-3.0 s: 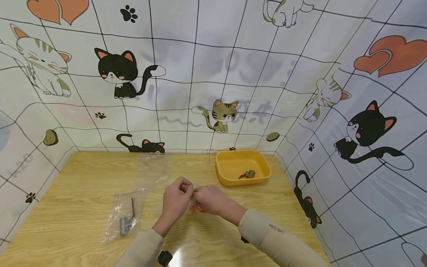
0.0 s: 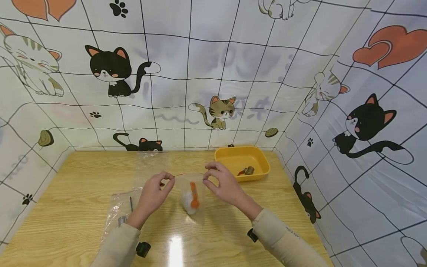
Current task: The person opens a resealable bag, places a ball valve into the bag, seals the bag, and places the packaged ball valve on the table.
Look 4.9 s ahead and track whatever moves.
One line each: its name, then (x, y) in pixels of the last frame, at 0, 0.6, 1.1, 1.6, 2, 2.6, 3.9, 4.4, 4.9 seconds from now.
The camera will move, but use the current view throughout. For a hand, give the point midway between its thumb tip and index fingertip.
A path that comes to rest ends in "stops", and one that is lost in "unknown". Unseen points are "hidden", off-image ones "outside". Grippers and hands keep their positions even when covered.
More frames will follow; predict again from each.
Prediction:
left hand: (177, 180) (180, 181) (183, 180) (184, 185) stops
right hand: (206, 181) (207, 176) (187, 184) (188, 182) (188, 184) (188, 185) stops

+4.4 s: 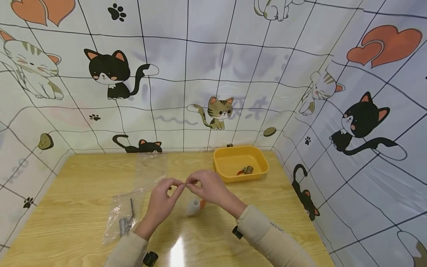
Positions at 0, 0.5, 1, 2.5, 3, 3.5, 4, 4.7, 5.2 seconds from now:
right hand: (188, 186) (190, 187) (189, 187) (193, 187) (193, 186) (195, 186) stops

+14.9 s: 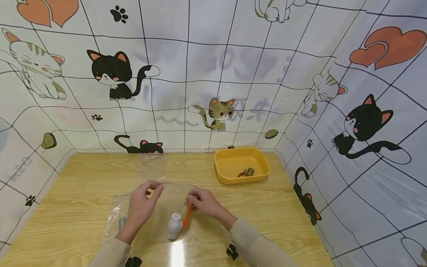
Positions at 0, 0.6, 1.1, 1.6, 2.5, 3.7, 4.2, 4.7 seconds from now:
empty clear zip bag: (152, 171) (152, 171) (152, 171) (152, 171) (152, 171) (174, 169) (196, 177) (204, 189)
left hand: (164, 186) (151, 184) (150, 185) (150, 187) (160, 177) (186, 181) (200, 191) (210, 202)
right hand: (188, 200) (182, 204) (182, 204) (189, 196) (217, 187) stops

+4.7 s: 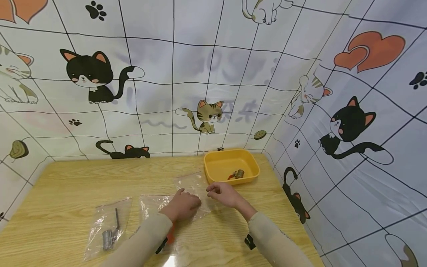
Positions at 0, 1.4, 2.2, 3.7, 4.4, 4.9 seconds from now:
empty clear zip bag: (193, 194) (201, 212) (195, 183) (190, 196) stops
left hand: (200, 207) (187, 189) (188, 167) (186, 172) stops
right hand: (210, 193) (209, 193) (209, 163) (195, 181) (192, 182) (191, 182)

